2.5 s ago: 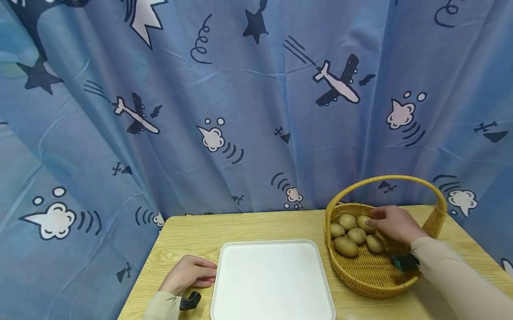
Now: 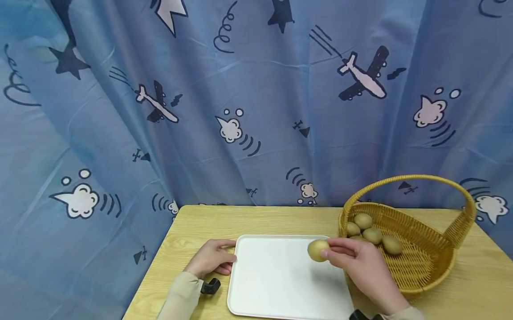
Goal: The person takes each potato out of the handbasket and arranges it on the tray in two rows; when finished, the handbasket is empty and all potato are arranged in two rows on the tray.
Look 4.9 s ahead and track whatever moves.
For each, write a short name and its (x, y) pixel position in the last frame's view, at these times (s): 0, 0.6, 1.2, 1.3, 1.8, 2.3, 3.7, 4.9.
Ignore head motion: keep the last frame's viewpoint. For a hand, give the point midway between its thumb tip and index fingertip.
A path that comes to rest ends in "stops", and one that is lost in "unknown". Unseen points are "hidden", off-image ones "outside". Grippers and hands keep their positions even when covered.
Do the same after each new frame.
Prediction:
potato: (318, 251) (260, 244) (252, 251) (253, 251) (256, 248) stops
potato: (392, 244) (392, 244) (392, 244) (392, 244) (392, 244) (392, 244) (394, 246) (337, 252)
right hand: (332, 243) (271, 240) (263, 246) (263, 246) (272, 245) (325, 258) (400, 242) (342, 250)

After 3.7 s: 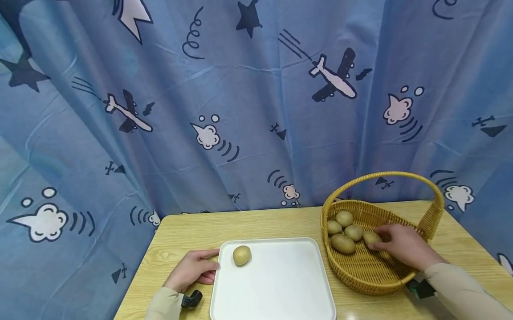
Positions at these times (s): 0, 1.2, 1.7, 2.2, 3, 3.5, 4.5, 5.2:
potato: (373, 241) (316, 251) (278, 250) (267, 254) (266, 255) (267, 255) (258, 261) (258, 261)
right hand: (379, 236) (321, 250) (284, 248) (273, 251) (272, 254) (273, 253) (289, 264) (352, 238)

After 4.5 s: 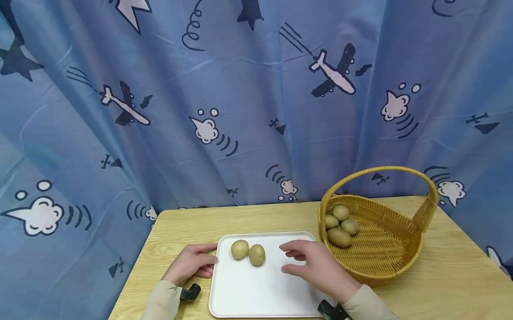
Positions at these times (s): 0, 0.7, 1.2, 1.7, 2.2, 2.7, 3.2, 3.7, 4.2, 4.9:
large oblong potato: (339, 237) (339, 237) (339, 238) (340, 238) (339, 238) (339, 238) (342, 234) (326, 244) (287, 251) (283, 252)
right hand: (289, 258) (351, 232) (349, 231) (347, 231) (347, 235) (346, 236) (348, 233) (332, 242) (293, 250) (290, 250)

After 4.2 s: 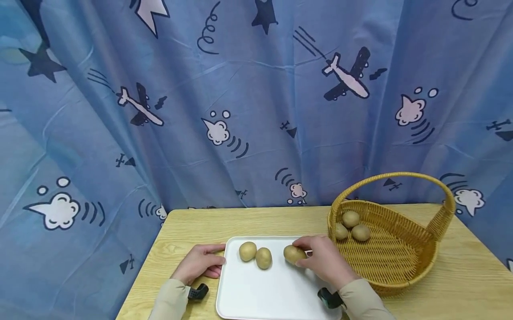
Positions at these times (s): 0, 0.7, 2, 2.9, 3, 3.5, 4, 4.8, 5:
right hand: (302, 254) (298, 254) (298, 248) (269, 255) (270, 254) (275, 249) (277, 247) (332, 249) (360, 229)

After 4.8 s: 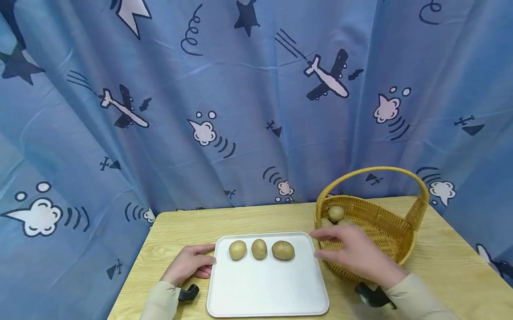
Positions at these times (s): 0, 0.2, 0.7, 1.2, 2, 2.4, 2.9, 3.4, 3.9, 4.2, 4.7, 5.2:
potato: (336, 213) (336, 213) (336, 213) (335, 213) (336, 215) (336, 216) (344, 224) (290, 252) (230, 277) (232, 283) stops
right hand: (318, 243) (344, 222) (347, 207) (344, 209) (342, 210) (342, 210) (350, 220) (297, 247) (236, 272) (237, 277) (239, 279) (242, 278)

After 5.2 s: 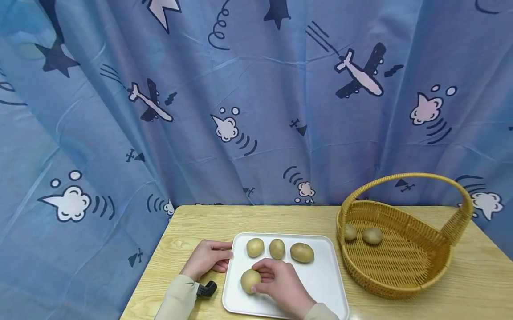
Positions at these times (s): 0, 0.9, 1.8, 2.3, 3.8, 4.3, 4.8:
potato: (372, 236) (372, 236) (372, 236) (372, 236) (372, 232) (355, 250) (294, 267)
right hand: (259, 280) (265, 285) (387, 230) (384, 224) (381, 229) (364, 250) (303, 267)

